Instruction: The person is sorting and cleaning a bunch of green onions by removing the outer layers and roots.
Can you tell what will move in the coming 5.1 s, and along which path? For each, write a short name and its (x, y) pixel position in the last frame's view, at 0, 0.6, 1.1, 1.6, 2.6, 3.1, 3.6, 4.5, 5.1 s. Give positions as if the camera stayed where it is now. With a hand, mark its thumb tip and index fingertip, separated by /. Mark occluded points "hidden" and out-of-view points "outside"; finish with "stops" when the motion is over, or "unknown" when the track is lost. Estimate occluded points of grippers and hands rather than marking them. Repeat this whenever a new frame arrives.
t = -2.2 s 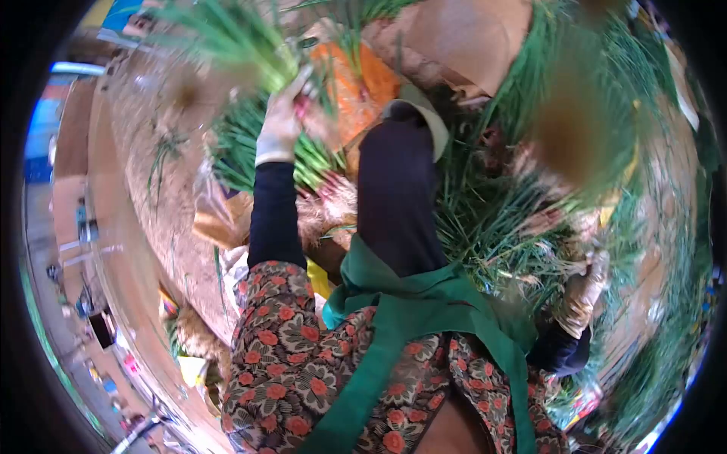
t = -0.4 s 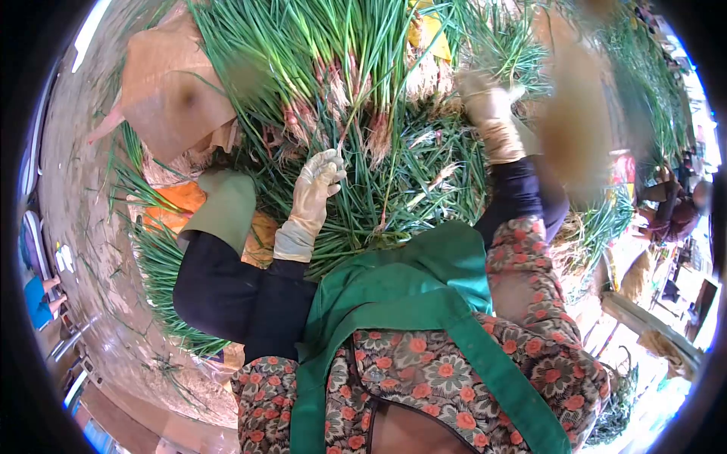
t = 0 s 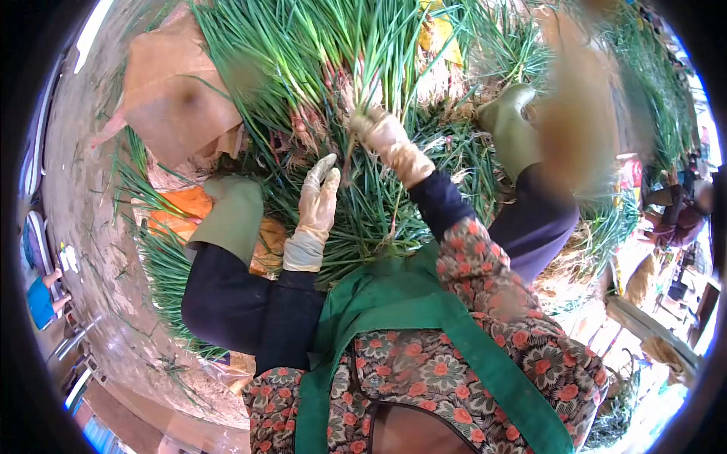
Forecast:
bunch of green onions: (354, 131) (300, 135) (339, 142) (374, 137) (306, 141) (328, 148) (321, 155) (322, 143) (281, 150)
left hand: (334, 171)/(332, 158) (315, 168)/(333, 168) (343, 176)/(356, 180) (364, 176)/(370, 172) (325, 166)/(329, 152) (334, 173)/(336, 166) (331, 180)/(331, 182) (324, 180)/(344, 179) (310, 171)/(318, 164)
right hand: (351, 119)/(350, 118) (361, 120)/(370, 117) (341, 150)/(342, 143) (370, 143)/(369, 144) (355, 132)/(349, 125) (484, 85)/(490, 75) (382, 162)/(384, 157) (352, 141)/(342, 149) (363, 124)/(377, 109)

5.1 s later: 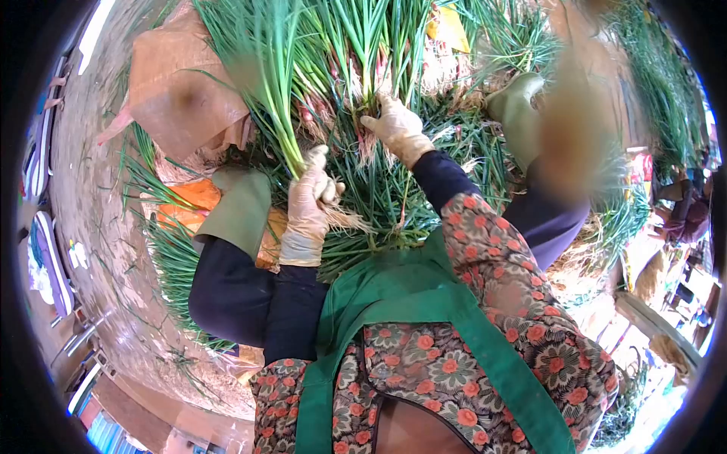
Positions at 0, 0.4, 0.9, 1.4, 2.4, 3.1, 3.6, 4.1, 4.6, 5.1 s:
bunch of green onions: (286, 138) (317, 145) (324, 147) (320, 142) (294, 144) (310, 148) (302, 145) (312, 143) (303, 142) (301, 134)
left hand: (316, 159)/(324, 152) (342, 164)/(340, 165) (341, 168)/(355, 169) (327, 171)/(337, 181) (316, 157)/(326, 146) (332, 166)/(341, 170) (334, 166)/(339, 164) (332, 161)/(343, 159) (322, 160)/(334, 167) (335, 156)/(335, 151)
right hand: (370, 113)/(384, 97) (348, 146)/(352, 147) (350, 126)/(345, 136) (339, 136)/(334, 147) (362, 140)/(371, 135) (342, 154)/(339, 145) (445, 70)/(440, 63) (352, 114)/(357, 121) (331, 149)/(342, 148) (374, 94)/(373, 101)

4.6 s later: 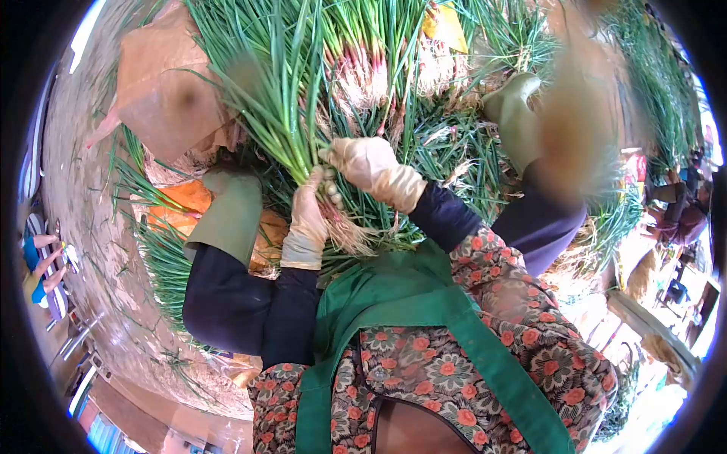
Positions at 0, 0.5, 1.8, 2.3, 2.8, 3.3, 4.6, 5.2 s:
bunch of green onions: (296, 148) (294, 138) (296, 153) (294, 148) (271, 147) (283, 138) (297, 148) (307, 166)
left hand: (315, 166)/(329, 173) (329, 162)/(329, 156) (321, 166)/(328, 163) (327, 166)/(329, 159) (317, 170)/(324, 171) (335, 175)/(330, 164) (343, 176)/(338, 175) (334, 193)/(341, 194)
right hand: (325, 156)/(337, 153) (370, 96)/(369, 103) (360, 146)/(362, 133) (362, 137)/(369, 133) (379, 163)/(373, 158) (334, 193)/(348, 182) (338, 143)/(350, 132) (337, 148)/(336, 150)

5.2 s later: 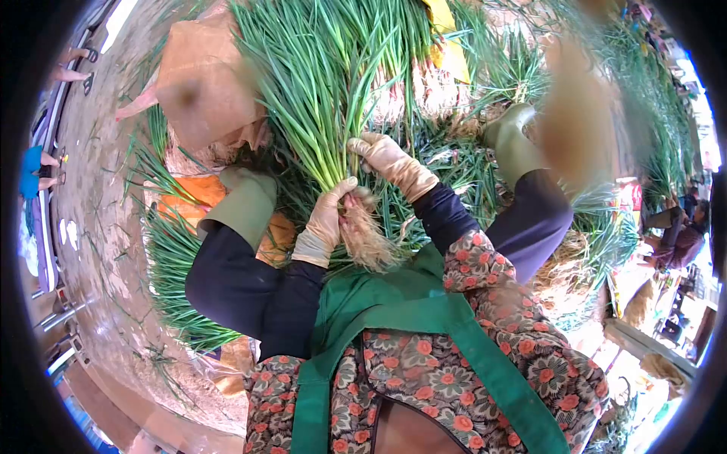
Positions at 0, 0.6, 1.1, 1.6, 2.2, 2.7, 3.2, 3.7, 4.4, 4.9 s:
bunch of green onions: (327, 157) (289, 139) (260, 154) (269, 155) (284, 161) (261, 165) (248, 165) (258, 168) (246, 178) (243, 137)
small bunch of thin green onions: hidden hidden hidden (321, 70) (319, 109) (322, 170) (345, 152) (352, 171) (477, 57) hidden
left hand: (348, 181)/(353, 183) (315, 155)/(323, 147) (293, 162)/(294, 167) (301, 159)/(303, 158) (316, 165)/(322, 164) (298, 167)/(294, 164) (270, 162)/(280, 166) (284, 164)/(291, 166) (288, 176)/(285, 169) (274, 133)/(279, 132)
right hand: (354, 144)/(352, 149) (453, 88)/(451, 84) (356, 176)/(350, 167) (327, 89)/(333, 88) (327, 125)/(320, 125) (363, 195)/(363, 191) (368, 165)/(366, 174) (374, 189)/(378, 187) (496, 86)/(492, 68) (380, 100)/(375, 100)

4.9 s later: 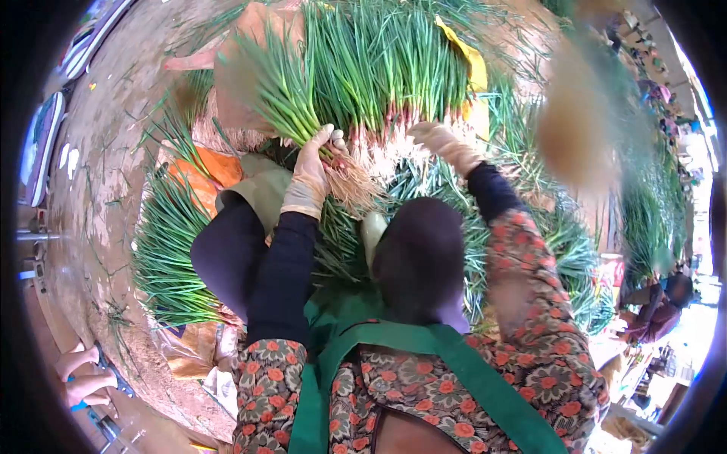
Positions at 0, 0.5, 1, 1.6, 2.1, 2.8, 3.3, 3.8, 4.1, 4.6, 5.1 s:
bunch of green onions: (300, 123) (328, 131) (336, 120) (343, 130) (342, 131) (350, 131) (335, 114) (351, 135) (351, 139) (327, 135) (341, 150)
left hand: (328, 129)/(331, 130) (358, 142)/(357, 139) (358, 132)/(365, 128) (365, 142)/(369, 145) (366, 145)/(373, 147) (374, 138)/(379, 144) (351, 124)/(360, 115) (373, 145)/(376, 150) (371, 151)/(375, 157) (338, 150)/(353, 146) (368, 165)/(366, 167)
right hand: (415, 134)/(410, 133) (373, 137)/(366, 138) (385, 151)/(385, 150) (376, 133)/(377, 134) (374, 169)/(375, 169) (373, 125)/(376, 131) (393, 159)/(395, 159) (384, 171)/(381, 158) (378, 129)/(369, 137) (382, 180)/(385, 180) (378, 184)/(373, 176)

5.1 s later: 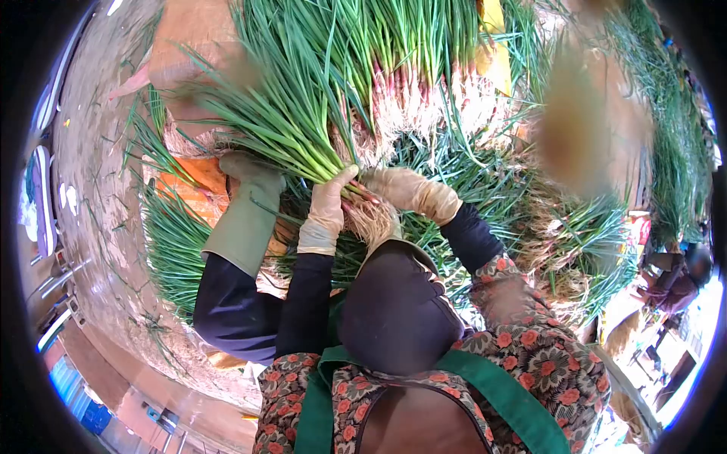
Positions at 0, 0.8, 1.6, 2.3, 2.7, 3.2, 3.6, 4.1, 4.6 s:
bunch of green onions: (315, 157) (277, 147) (291, 137) (319, 161) (321, 162) (297, 170) (304, 168) (277, 165) (308, 165)
handful of untrimmed green onions: hidden (466, 51) (356, 80) hidden hidden hidden hidden hidden hidden
left hand: (353, 170)/(351, 169) (304, 163)/(312, 142) (322, 142)/(330, 135) (351, 172)/(358, 176) (353, 177)/(359, 176) (330, 182)/(336, 184) (334, 183)/(343, 192) (282, 194)/(303, 175) (338, 176)/(345, 174)
right hand: (369, 190)/(363, 177) (480, 93)/(480, 86) (382, 134)/(386, 110) (365, 137)/(357, 142) (362, 138)/(360, 143) (340, 162)/(338, 173) (364, 160)/(360, 163) (380, 164)/(382, 146) (386, 151)/(391, 147)

